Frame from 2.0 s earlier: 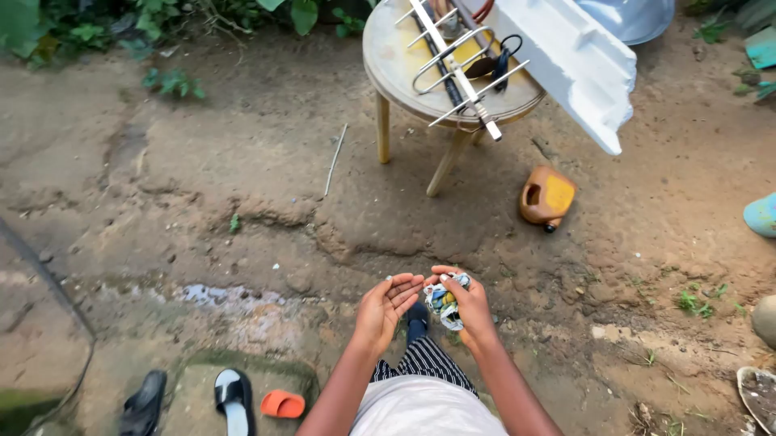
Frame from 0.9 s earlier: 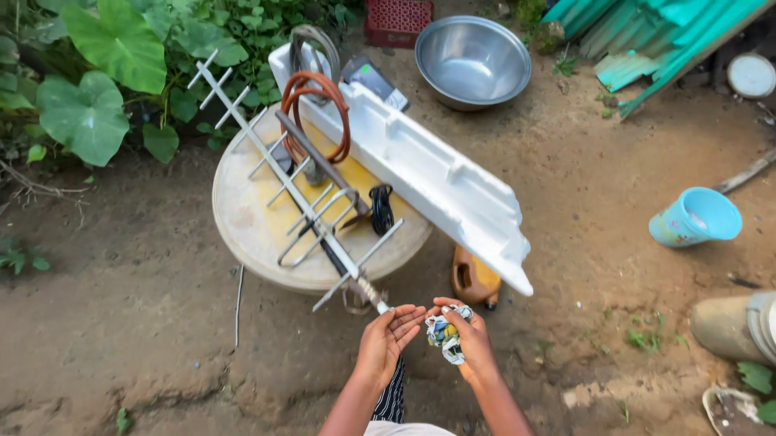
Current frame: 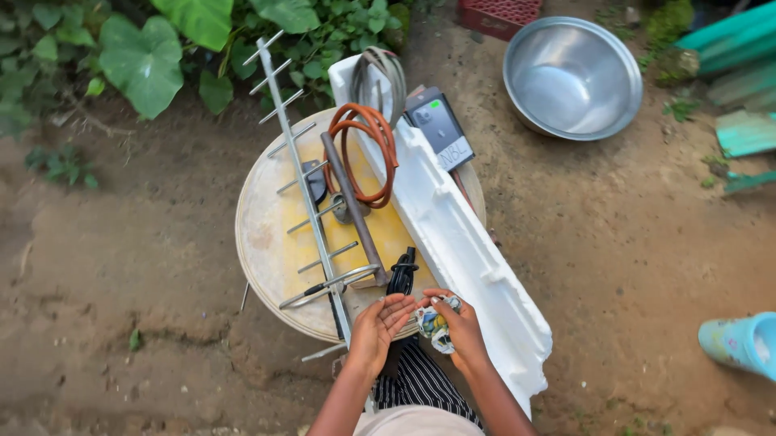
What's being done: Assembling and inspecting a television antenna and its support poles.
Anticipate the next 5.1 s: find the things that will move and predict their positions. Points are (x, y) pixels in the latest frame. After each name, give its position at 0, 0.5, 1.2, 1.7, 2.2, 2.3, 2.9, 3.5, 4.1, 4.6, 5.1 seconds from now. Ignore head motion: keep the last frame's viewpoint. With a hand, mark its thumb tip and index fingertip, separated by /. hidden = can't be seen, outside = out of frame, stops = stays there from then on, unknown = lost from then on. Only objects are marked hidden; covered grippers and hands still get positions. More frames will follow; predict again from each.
crumpled patterned cloth: (436, 325) (428, 306) (350, 311) (329, 305) (327, 280) (326, 275) (254, 263) (112, 279) (16, 250) outside outside
left hand: (379, 300)/(400, 298) (368, 303)/(387, 293) (295, 308)/(314, 299) (279, 292)/(300, 287) (277, 270)/(299, 266) (278, 267)/(298, 262) (211, 265)/(232, 257) (65, 301)/(87, 286) outside/(9, 280) outside outside
right hand: (435, 300)/(425, 294) (420, 283)/(410, 280) (342, 289)/(334, 286) (326, 282)/(319, 278) (323, 259)/(317, 255) (323, 255)/(317, 250) (248, 244)/(243, 241) (97, 263)/(92, 264) outside outside outside

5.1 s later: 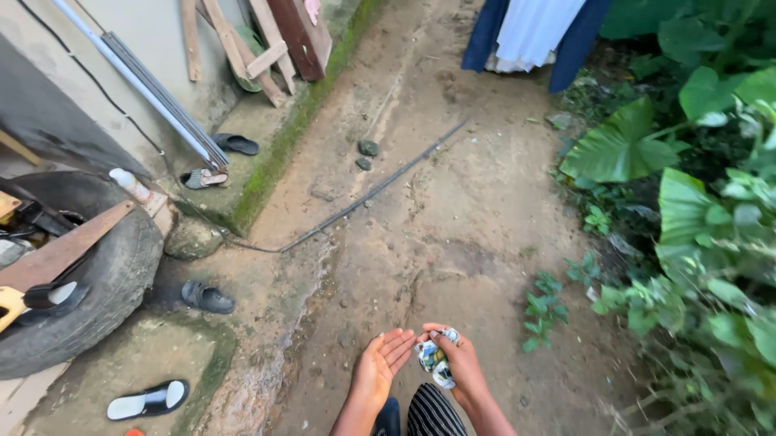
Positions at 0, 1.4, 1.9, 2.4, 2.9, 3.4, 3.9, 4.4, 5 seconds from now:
crumpled patterned cloth: (435, 358) (378, 109) (315, 54) (267, 0) outside outside outside outside outside
rusty white metal pole: (136, 82) (136, 82) (136, 82) (136, 82) (136, 82) (136, 82) (136, 82) (104, 64) (98, 77)
left hand: (380, 336)/(400, 331) (342, 122)/(354, 119) (285, 66)/(296, 65) (239, 13)/(250, 13) (201, 7)/(210, 5) (155, 1)/(165, 0) (111, 1)/(121, 2) outside outside
right hand: (436, 335)/(425, 328) (372, 97)/(365, 100) (310, 43)/(304, 46) outside outside outside outside outside outside

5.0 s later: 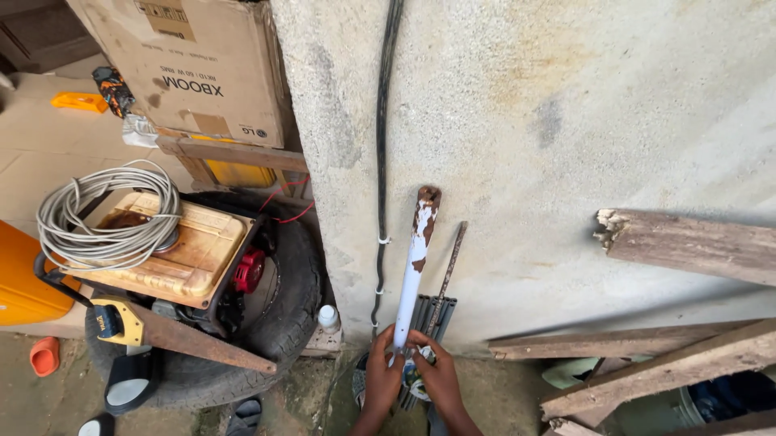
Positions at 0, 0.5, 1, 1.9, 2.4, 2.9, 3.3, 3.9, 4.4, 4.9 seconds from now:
crumpled patterned cloth: (418, 373) (429, 348) (396, 351) outside outside outside outside hidden hidden hidden
rusty white metal pole: (411, 285) (407, 299) (375, 288) (308, 362) outside outside outside outside outside outside
left hand: (400, 354)/(393, 326) (403, 353)/(399, 334) (383, 372)/(380, 341) outside outside outside outside outside outside unknown
right hand: (414, 352)/(411, 335) (433, 325)/(426, 315) (385, 349)/(389, 313) outside outside outside outside unknown

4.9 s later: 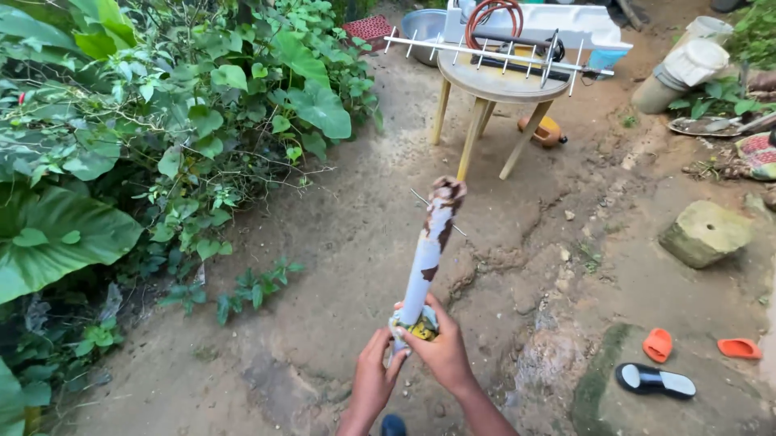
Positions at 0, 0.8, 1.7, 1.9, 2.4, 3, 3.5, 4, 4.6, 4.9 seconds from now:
crumpled patterned cloth: (417, 326) (397, 318) (401, 331) (397, 336) (404, 334) (402, 349) (390, 365) (386, 374) (374, 411) (403, 367)
rusty white metal pole: (420, 281) (441, 249) (440, 271) (433, 271) (434, 280) (424, 285) (410, 284) (409, 298) stops
left hand: (406, 352)/(398, 330) (387, 341)/(385, 321) (383, 359)/(385, 338) (382, 358)/(383, 341) (389, 365)/(390, 347) (393, 340)/(393, 307) (391, 330)/(398, 309) (387, 332)/(388, 307) (381, 325)/(381, 300) (384, 344)/(392, 324)
right hand: (399, 330)/(404, 300) (379, 318)/(393, 292) (382, 326)/(402, 298) (381, 331)/(404, 303) (385, 331)/(411, 302) (385, 346)/(409, 313) (372, 364)/(411, 324) (366, 378)/(389, 344) (370, 411)/(381, 374) (394, 363)/(407, 338)

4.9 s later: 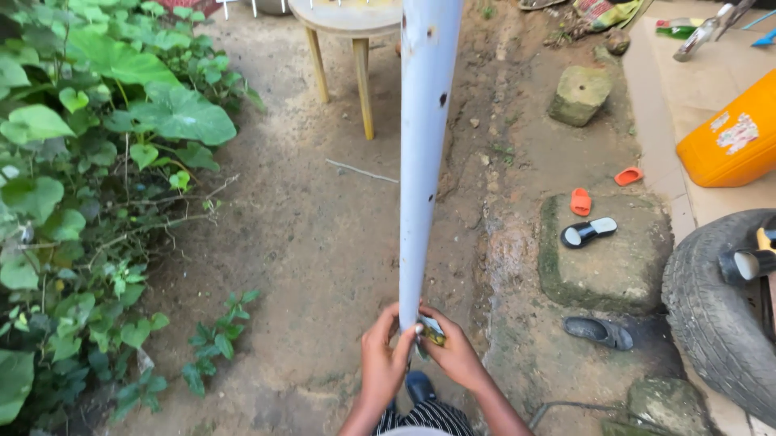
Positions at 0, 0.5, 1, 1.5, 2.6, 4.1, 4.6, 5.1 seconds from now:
crumpled patterned cloth: (430, 332) (458, 308) (510, 234) (520, 192) (528, 103) (621, 20) (669, 12) outside
rusty white metal pole: (411, 272) (449, 238) (488, 168) (513, 154) (527, 82) (629, 3) outside outside
left hand: (417, 326)/(413, 305) (458, 289)/(456, 268) (506, 217)/(504, 206) (516, 178)/(512, 166) (526, 79)/(527, 68) outside outside outside
right hand: (421, 334)/(420, 305) (446, 313)/(442, 296) (500, 238)/(499, 222) (508, 193)/(509, 181) (519, 103)/(518, 94) (612, 17)/(619, 12) (660, 10)/(670, 4) outside

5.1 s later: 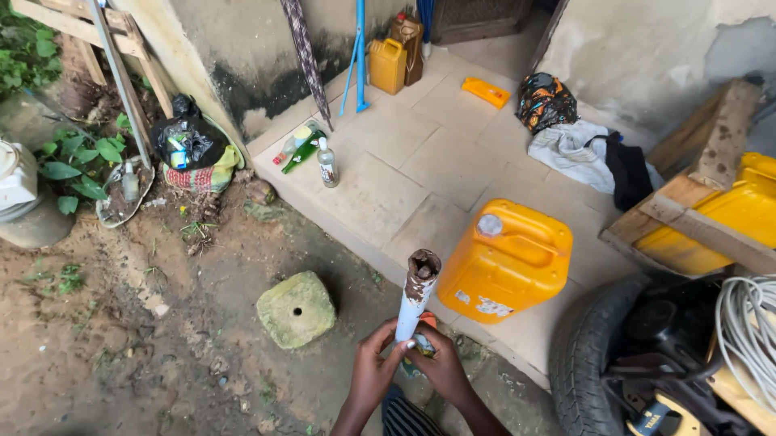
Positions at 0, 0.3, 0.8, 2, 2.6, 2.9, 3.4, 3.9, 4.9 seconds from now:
crumpled patterned cloth: (422, 346) (447, 288) (443, 201) (479, 86) (593, 62) (659, 49) (703, 27) (720, 103) outside
rusty white metal pole: (410, 315) (428, 267) (433, 173) (481, 62) (624, 47) (668, 32) (715, 20) (757, 66) outside
left hand: (411, 342)/(409, 319) (434, 283)/(430, 264) (435, 188)/(435, 175) (477, 55)/(478, 47) (625, 28)/(632, 16) (657, 28)/(670, 17) (694, 23)/(710, 16) (775, 24)/outside outside
right hand: (405, 350)/(403, 334) (429, 290)/(428, 273) (432, 202)/(431, 189) (471, 88)/(472, 82) (593, 73)/(595, 68) (644, 47)/(654, 42) (687, 27)/(704, 20) (709, 102)/(720, 99) outside

